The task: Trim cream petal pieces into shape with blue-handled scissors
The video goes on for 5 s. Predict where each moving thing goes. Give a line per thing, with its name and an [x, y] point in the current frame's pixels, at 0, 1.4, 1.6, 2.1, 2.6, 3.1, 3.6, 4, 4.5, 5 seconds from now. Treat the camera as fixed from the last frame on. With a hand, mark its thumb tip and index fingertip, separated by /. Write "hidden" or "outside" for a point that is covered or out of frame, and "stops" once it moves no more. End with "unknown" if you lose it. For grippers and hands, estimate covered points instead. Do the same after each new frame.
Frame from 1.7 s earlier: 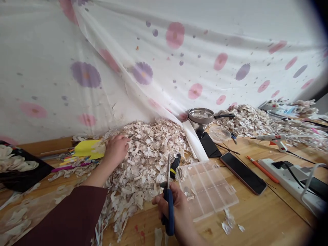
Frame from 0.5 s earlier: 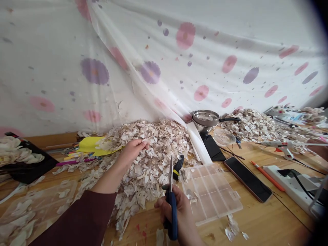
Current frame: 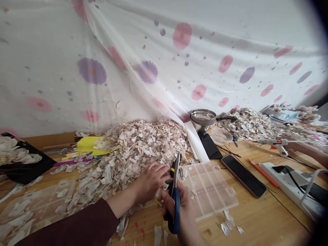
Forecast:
blue-handled scissors: [174, 193] [176, 191] [175, 191] [168, 197] [171, 191] [173, 194] [171, 199] [170, 197] [168, 197] [163, 201]
cream petal piece: hidden hidden hidden hidden hidden [155, 176] [154, 192] stops
left hand: [161, 183]/[170, 175] [150, 134]/[159, 131] [142, 129]/[148, 124] [160, 134]/[169, 132] unknown
right hand: [161, 189]/[164, 185] [165, 185]/[166, 183] [164, 186]/[166, 183] [156, 194]/[158, 190] [159, 191]/[161, 185] [160, 193]/[165, 184] [156, 197]/[163, 189] [160, 195]/[163, 187] [161, 198]/[160, 191] [159, 203]/[155, 194]

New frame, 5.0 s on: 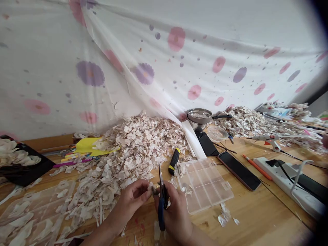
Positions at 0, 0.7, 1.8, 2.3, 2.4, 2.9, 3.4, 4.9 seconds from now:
blue-handled scissors: [162, 196] [170, 187] [160, 192] [165, 189] [166, 188] [171, 185] [171, 187] hidden
cream petal piece: hidden hidden hidden hidden hidden [167, 150] [163, 158] hidden
left hand: [153, 190]/[153, 192] [153, 195]/[152, 197] [194, 142]/[198, 142] [189, 149]/[191, 152] [188, 148]/[190, 152] [170, 147]/[167, 145] [162, 157]/[159, 152] [186, 143]/[185, 140]
right hand: [158, 198]/[154, 189] [160, 184]/[163, 179] [148, 189]/[152, 182] unknown

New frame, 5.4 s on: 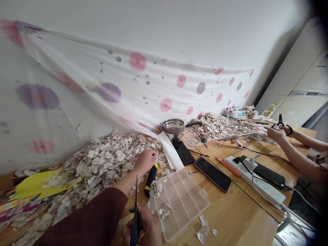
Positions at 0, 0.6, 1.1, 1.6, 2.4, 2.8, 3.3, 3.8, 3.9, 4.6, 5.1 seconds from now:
blue-handled scissors: [136, 217] [148, 213] [140, 218] [139, 217] [136, 219] [135, 218] [134, 220] [134, 220] [134, 220] [134, 221] [130, 227]
cream petal piece: hidden [147, 163] [127, 222] [131, 222] [126, 224] [125, 219] [113, 207] [125, 217] [125, 217] [122, 223] [115, 218]
left hand: [156, 156]/[155, 157] [146, 162]/[145, 163] [120, 219]/[123, 225] [124, 224]/[128, 230] [116, 222]/[129, 222] [122, 217]/[125, 215] [115, 207]/[115, 206] [125, 217]/[124, 212] [125, 217]/[125, 212] [115, 219]/[117, 224] [112, 219]/[110, 222]
right hand: [124, 231]/[128, 212] [133, 211]/[137, 202] [135, 208]/[140, 208] [131, 212]/[142, 200] [126, 215]/[141, 202] [128, 214]/[138, 203] [124, 217]/[137, 205] [122, 220]/[139, 203] [122, 219]/[138, 203] [129, 211]/[136, 211] [129, 228]/[133, 212]

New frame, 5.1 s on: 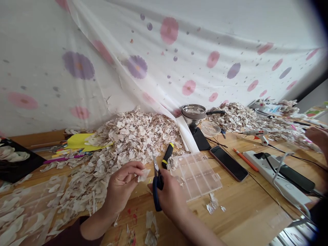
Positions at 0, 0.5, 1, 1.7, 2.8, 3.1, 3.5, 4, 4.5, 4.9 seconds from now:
blue-handled scissors: [157, 183] [147, 189] [149, 206] stops
cream petal piece: [144, 175] [126, 161] [121, 156] [113, 166] [120, 208] [123, 214] [122, 211] [119, 211] [119, 215] [118, 216]
left hand: [142, 175]/[141, 176] [126, 162]/[121, 158] [123, 157]/[119, 152] [116, 167]/[116, 168] [120, 214]/[123, 211] [121, 215]/[123, 216] [119, 212]/[120, 215] [114, 208]/[115, 213] [117, 211]/[116, 217] [115, 211]/[115, 217]
right hand: [152, 185]/[155, 176] [152, 200]/[152, 193] [203, 129]/[206, 127] [187, 126]/[187, 126] [119, 202]/[128, 208] [123, 200]/[121, 205] [113, 216]/[122, 213] [116, 207]/[126, 212] [110, 223]/[125, 214] [112, 213]/[124, 215]

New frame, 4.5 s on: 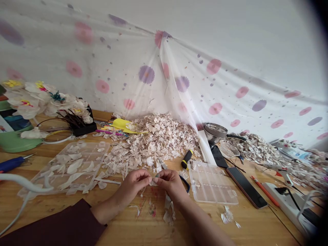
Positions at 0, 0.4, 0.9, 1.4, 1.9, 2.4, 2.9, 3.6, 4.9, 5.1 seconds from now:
cream petal piece: [154, 181] [155, 180] [155, 178] [155, 176] [157, 175] [156, 173] [157, 174] [157, 177] [156, 176] [149, 176]
left hand: [152, 178]/[148, 183] [152, 176]/[148, 182] [153, 175]/[149, 182] [154, 176]/[149, 183] [154, 177]/[151, 181] [154, 177]/[150, 182] [154, 178]/[151, 184] [155, 183]/[156, 182] [156, 182]/[153, 184] [152, 177]/[149, 181]
right hand: [151, 181]/[157, 183] [157, 172]/[158, 182] [158, 171]/[164, 182] [157, 174]/[162, 179] [160, 170]/[161, 178] [159, 171]/[161, 176] [158, 173]/[160, 178] [152, 179]/[159, 180] [154, 174]/[159, 182] [165, 166]/[167, 174]

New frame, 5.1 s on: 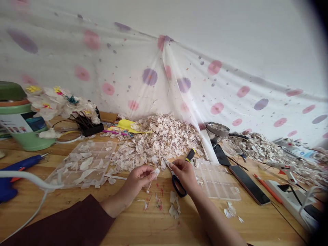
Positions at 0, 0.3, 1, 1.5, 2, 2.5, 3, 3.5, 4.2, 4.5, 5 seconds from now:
blue-handled scissors: [176, 181] [175, 177] [181, 177] [161, 176] [156, 190] [159, 187] [158, 187] [157, 187] [154, 190] [153, 190] [152, 187]
cream petal piece: [156, 172] [145, 169] [141, 167] [136, 159] [140, 159] [141, 160] [142, 159] [141, 159] [141, 162] [141, 165] [142, 162]
left hand: [158, 173]/[155, 177] [146, 167]/[145, 168] [142, 163]/[141, 167] [138, 158]/[138, 161] [143, 164]/[139, 158] [144, 165]/[140, 159] [142, 164]/[138, 158] [142, 162]/[139, 161] [142, 164]/[140, 163] [145, 167]/[142, 165] [145, 166]/[143, 164]
right hand: [170, 163]/[172, 170] [179, 182]/[178, 180] [186, 180]/[187, 176] [158, 172]/[159, 178] [148, 201]/[152, 190] [152, 191]/[156, 183] [152, 193]/[155, 185] [151, 193]/[155, 185] [151, 195]/[153, 180] [153, 195]/[151, 181] [151, 196]/[150, 186]

